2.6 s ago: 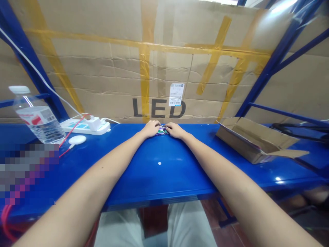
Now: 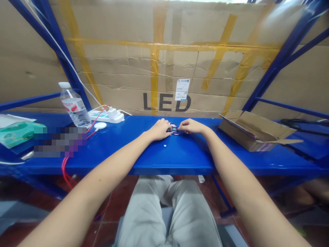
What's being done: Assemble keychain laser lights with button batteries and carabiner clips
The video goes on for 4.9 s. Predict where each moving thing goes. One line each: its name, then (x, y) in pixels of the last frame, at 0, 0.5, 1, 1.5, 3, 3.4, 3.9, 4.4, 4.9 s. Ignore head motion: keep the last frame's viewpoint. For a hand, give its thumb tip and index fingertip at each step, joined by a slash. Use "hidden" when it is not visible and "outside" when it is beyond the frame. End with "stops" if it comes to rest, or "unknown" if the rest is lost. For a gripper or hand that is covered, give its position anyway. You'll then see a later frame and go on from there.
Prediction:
purple laser light barrel: hidden (171, 134) (171, 128) (170, 128) (162, 131) (157, 132) (153, 138) (150, 139) (150, 139)
left hand: (171, 133)/(170, 132) (171, 136)/(171, 136) (169, 127)/(171, 127) (169, 127)/(168, 130) (161, 134)/(162, 134) (157, 134)/(157, 131) (153, 133)/(154, 131) (167, 134)/(169, 135) (166, 132)/(168, 134)
right hand: (179, 129)/(180, 132) (177, 138)/(178, 137) (173, 130)/(174, 128) (176, 130)/(175, 130) (178, 133)/(178, 133) stops

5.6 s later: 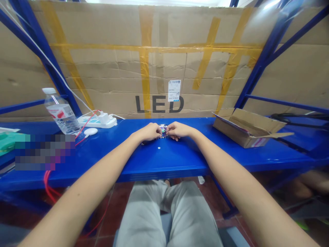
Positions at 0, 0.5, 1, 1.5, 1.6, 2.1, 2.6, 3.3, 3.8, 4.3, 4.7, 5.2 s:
purple carabiner clip with end cap: (167, 133) (166, 133) (169, 133) (169, 134) (169, 134) (167, 126) (168, 125) (167, 124) (167, 124) (173, 127) (172, 131) (172, 132)
left hand: (159, 136)/(161, 138) (159, 135)/(160, 137) (145, 141)/(143, 140) (149, 135)/(145, 135) (153, 130)/(150, 130) (165, 127)/(164, 125) (167, 127)/(166, 127) (164, 126)/(166, 126) (166, 127)/(167, 126) (147, 122)/(149, 120) (145, 133)/(146, 133) (145, 137)/(145, 136)
right hand: (167, 135)/(168, 136) (167, 135)/(168, 136) (170, 135)/(171, 136) (171, 138)/(169, 136) (171, 138)/(169, 136) (168, 129)/(167, 128) (168, 128)/(168, 128) (167, 125)/(165, 127) (168, 125)/(166, 127) (172, 125)/(172, 128) (173, 133)/(172, 134) (172, 134)/(172, 134)

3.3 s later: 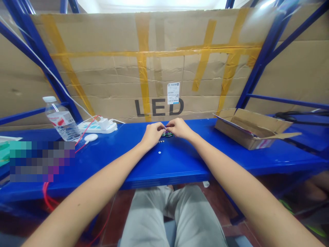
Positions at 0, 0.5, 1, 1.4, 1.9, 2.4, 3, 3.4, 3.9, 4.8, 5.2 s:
purple carabiner clip with end cap: (167, 128) (167, 128) (174, 130) (172, 134) (172, 135) (173, 135) (173, 135) (175, 138) (175, 140) stops
green laser light barrel: (159, 135) (159, 135) (159, 135) (159, 135) (159, 135) (159, 135) (159, 135) (159, 135) (159, 135) (163, 135) (163, 128)
left hand: (165, 130)/(166, 130) (166, 130)/(167, 130) (147, 126)/(149, 124) (145, 138)/(146, 137) (145, 141)/(145, 141) (151, 144)/(149, 141) (150, 140)/(150, 139) (150, 140)/(149, 140) (150, 130)/(151, 132) (162, 136)/(162, 137) (163, 129)/(164, 128)
right hand: (167, 129)/(166, 131) (169, 128)/(166, 131) (172, 129)/(173, 132) (173, 137)/(173, 137) (173, 138)/(173, 137) (173, 138)/(173, 137) (173, 138)/(173, 137) (177, 141)/(175, 139) (177, 143)/(176, 141) (172, 137)/(170, 138) (167, 131)/(168, 127)

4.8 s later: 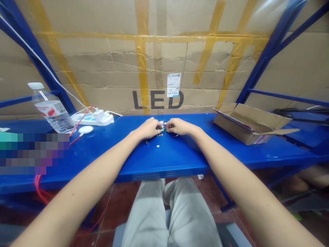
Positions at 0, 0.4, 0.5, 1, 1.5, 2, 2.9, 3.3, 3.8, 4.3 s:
green laser light barrel: (162, 128) (161, 121) (161, 121) (163, 122) (159, 126) (160, 129) (156, 127) hidden hidden hidden
green carabiner clip with end cap: (167, 128) (167, 123) (167, 123) (168, 120) (172, 119) (172, 120) (169, 120) (168, 122) stops
left hand: (160, 130)/(161, 131) (162, 122)/(163, 122) (163, 123)/(163, 122) (164, 124)/(164, 126) (159, 128)/(161, 130) (159, 130)/(163, 132) (152, 127)/(159, 128) (150, 131)/(160, 132) stops
right hand: (170, 130)/(169, 132) (166, 125)/(167, 120) (165, 126)/(166, 120) (165, 124)/(168, 124) (172, 121)/(170, 123) (171, 123)/(170, 124) (168, 124)/(168, 123) (166, 127)/(167, 127) stops

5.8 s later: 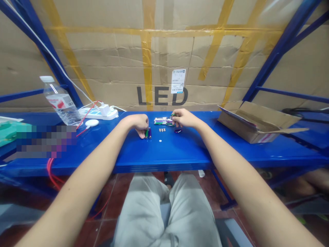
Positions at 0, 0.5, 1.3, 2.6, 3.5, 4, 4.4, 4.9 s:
green carabiner clip with end cap: (174, 115) (174, 115) (174, 115) (166, 113) (167, 115) (167, 113) (176, 110) (179, 116)
left hand: (148, 131)/(148, 132) (147, 127)/(149, 128) (150, 124)/(151, 125) (162, 116)/(164, 114) (164, 118)/(164, 118) (164, 116)/(165, 115) (146, 118)/(147, 117) (144, 126)/(146, 127)
right hand: (173, 119)/(173, 120) (173, 119)/(173, 120) (172, 120)/(173, 121) (169, 120)/(161, 115) (167, 118)/(162, 115) (165, 116)/(164, 117) (173, 114)/(171, 110) (180, 118)/(178, 119)

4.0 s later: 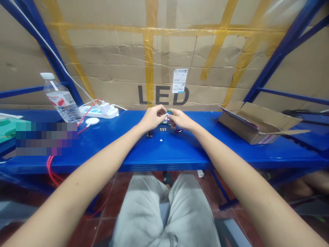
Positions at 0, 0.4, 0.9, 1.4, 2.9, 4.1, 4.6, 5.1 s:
green carabiner clip with end cap: (169, 113) (177, 109) (180, 115) (179, 120) (183, 124) (178, 127) stops
left hand: (165, 116)/(167, 114) (147, 117)/(148, 116) (145, 125)/(146, 126) (146, 126)/(149, 128) (143, 119)/(145, 120) stops
right hand: (166, 115)/(165, 116) (174, 113)/(172, 110) (181, 118)/(179, 118) (180, 120)/(180, 121) (182, 126)/(186, 125) (180, 126)/(179, 126) (182, 130)/(180, 130) (179, 130)/(180, 129)

